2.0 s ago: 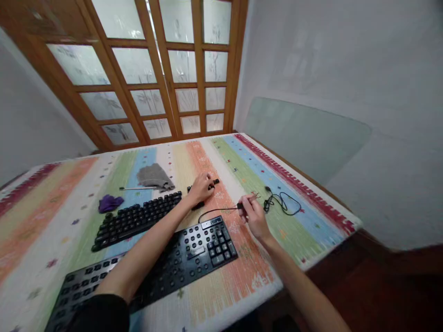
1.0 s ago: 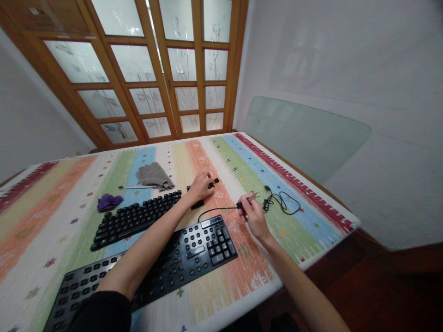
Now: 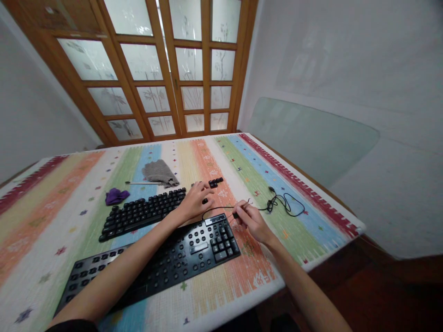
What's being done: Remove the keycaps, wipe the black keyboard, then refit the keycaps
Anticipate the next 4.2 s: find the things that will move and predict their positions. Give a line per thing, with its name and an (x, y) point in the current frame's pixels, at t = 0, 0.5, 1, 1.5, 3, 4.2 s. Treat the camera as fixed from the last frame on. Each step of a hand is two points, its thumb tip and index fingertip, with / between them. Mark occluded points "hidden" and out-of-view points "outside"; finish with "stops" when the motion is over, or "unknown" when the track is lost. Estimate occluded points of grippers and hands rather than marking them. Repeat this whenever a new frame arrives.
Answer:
wire keycap puller: (242, 207) (231, 217) (221, 209) (224, 205) (240, 199) (241, 199)
black keycap: hidden hidden (215, 226) (214, 221) (220, 190) (219, 184)
left hand: (211, 199)/(215, 196) (208, 241)/(217, 227) (209, 245)/(217, 229) (222, 238)/(223, 213) (220, 194)/(220, 195) (220, 186)/(220, 187)
right hand: (236, 208)/(235, 217) (226, 220)/(229, 230) (214, 211)/(219, 221) (221, 206)/(222, 216) (236, 197)/(235, 205) (237, 198)/(236, 209)

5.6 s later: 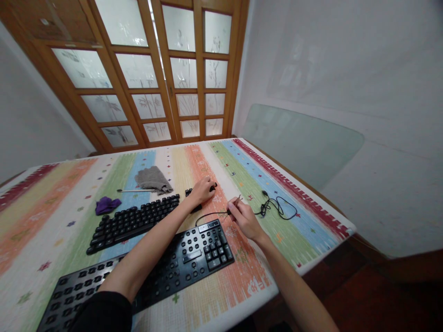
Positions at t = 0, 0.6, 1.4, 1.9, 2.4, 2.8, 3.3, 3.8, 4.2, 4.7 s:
wire keycap puller: (233, 204) (233, 207) (220, 236) (208, 246) (205, 222) (213, 219) (221, 214) (230, 214) (233, 215) (232, 221)
black keycap: hidden hidden hidden hidden (197, 244) (199, 242) (202, 225) (205, 195) stops
left hand: (213, 190)/(215, 190) (200, 216)/(201, 214) (199, 261)/(202, 248) (199, 261)/(201, 251) (200, 261)/(202, 247) (212, 256)/(212, 235) (209, 234)/(209, 231) (206, 197)/(207, 199) stops
right hand: (228, 203)/(228, 213) (228, 206)/(229, 216) (213, 239)/(217, 249) (205, 250)/(204, 254) (199, 225)/(203, 236) (206, 223)/(211, 234) (214, 214)/(218, 227) (223, 213)/(225, 226) (226, 216)/(229, 230) (226, 222)/(227, 234)

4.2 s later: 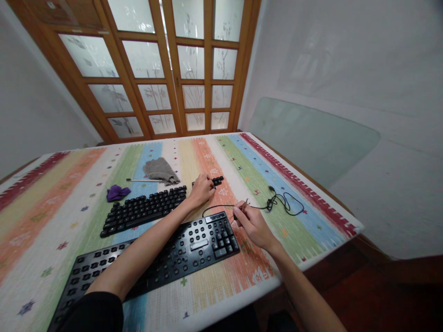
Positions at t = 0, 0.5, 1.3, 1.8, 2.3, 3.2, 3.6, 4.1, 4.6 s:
wire keycap puller: (241, 207) (240, 213) (221, 233) (218, 210) (228, 206) (247, 200) (248, 202) stops
black keycap: hidden hidden hidden (216, 229) (217, 225) (221, 194) (219, 190) (218, 187) (217, 186)
left hand: (213, 188)/(213, 191) (211, 190)/(213, 188) (208, 226)/(210, 222) (207, 227)/(211, 220) (221, 235)/(224, 216) (220, 197)/(222, 195) (219, 193)/(221, 196) (218, 189)/(221, 189) (218, 187)/(219, 188)
right hand: (234, 208)/(237, 221) (234, 214)/(234, 225) (216, 237)/(217, 240) (212, 213)/(214, 221) (221, 208)/(224, 220) (241, 198)/(240, 207) (243, 201)/(241, 210) (242, 203)/(242, 212) (241, 204)/(241, 213)

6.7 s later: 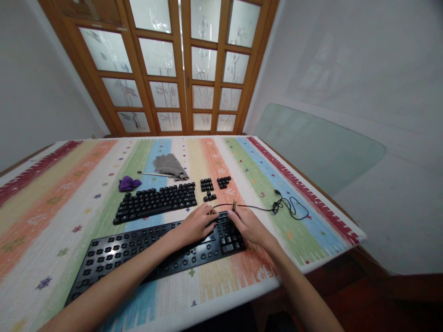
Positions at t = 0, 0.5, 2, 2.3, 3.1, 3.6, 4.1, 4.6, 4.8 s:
wire keycap puller: (233, 209) (242, 204) (265, 205) (264, 205) (259, 215) (241, 229) (232, 234) (224, 213) (232, 210)
black keycap: (230, 226) (231, 221) (229, 185) (228, 185) (228, 185) (228, 185) (228, 185) hidden hidden
left hand: (215, 223)/(221, 221) (230, 232)/(237, 211) (229, 186)/(230, 188) (229, 187)/(230, 187) (220, 191)/(222, 189) (215, 244)/(219, 238) (214, 248)/(220, 239) (214, 247)/(220, 238) (221, 247)/(225, 227)
right hand: (228, 211)/(228, 219) (238, 205)/(237, 216) (262, 203)/(256, 211) (261, 203)/(255, 212) (255, 214)/(251, 224) (235, 232)/(232, 240) (224, 238)/(221, 242) (217, 216)/(219, 226) (225, 213)/(225, 224)

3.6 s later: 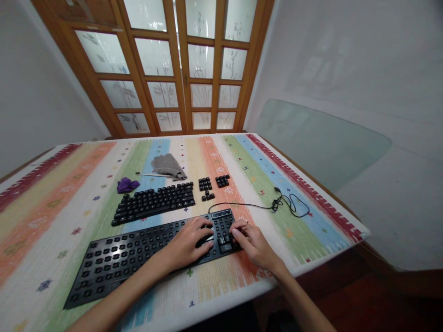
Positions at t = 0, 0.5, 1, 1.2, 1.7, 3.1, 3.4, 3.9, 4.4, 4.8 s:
wire keycap puller: (239, 228) (229, 233) (221, 213) (229, 209) (236, 209) (251, 216) (249, 219) (241, 224) (229, 234) (225, 211)
black keycap: hidden hidden (220, 233) (221, 230) (223, 227) (218, 187) stops
left hand: (212, 244)/(217, 238) (212, 247)/(218, 238) (212, 247)/(218, 237) (219, 246)/(223, 226) (224, 236)/(223, 228) (220, 190)/(219, 193) (221, 190)/(221, 193) (219, 200)/(219, 202) (216, 221)/(217, 217) (219, 225)/(217, 217)
right hand: (232, 231)/(230, 239) (221, 238)/(219, 241) (215, 216)/(217, 225) (222, 212)/(222, 223) (231, 210)/(230, 221) (247, 216)/(243, 226) (243, 220)/(240, 229) (236, 227)/(233, 235) (225, 237)/(224, 242) (220, 214)/(219, 222)

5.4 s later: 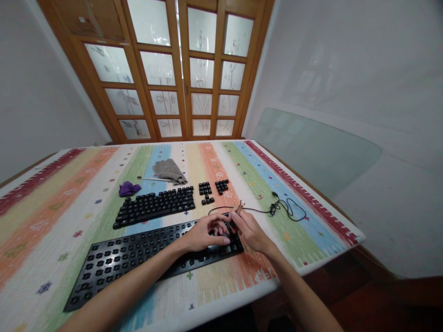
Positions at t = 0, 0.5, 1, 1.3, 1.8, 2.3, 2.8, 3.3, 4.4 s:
wire keycap puller: (236, 211) (241, 210) (248, 208) (250, 209) (253, 211) (253, 213) (252, 214) (253, 220) (230, 214)
black keycap: (228, 226) (230, 219) (231, 218) (229, 204) (229, 196) (225, 193) stops
left hand: (231, 244)/(231, 223) (230, 231)/(230, 227) (233, 222)/(231, 217) (230, 208)/(231, 204) (226, 201)/(230, 199) (225, 196)/(227, 198) (224, 193)/(227, 194) (219, 197)/(222, 196) (222, 247)/(224, 233)
right hand: (232, 213)/(230, 225) (236, 210)/(236, 221) (244, 207)/(241, 216) (246, 208)/(243, 217) (248, 210)/(246, 219) (249, 211)/(247, 221) (248, 214)/(246, 222) (250, 219)/(247, 228) (226, 218)/(223, 223)

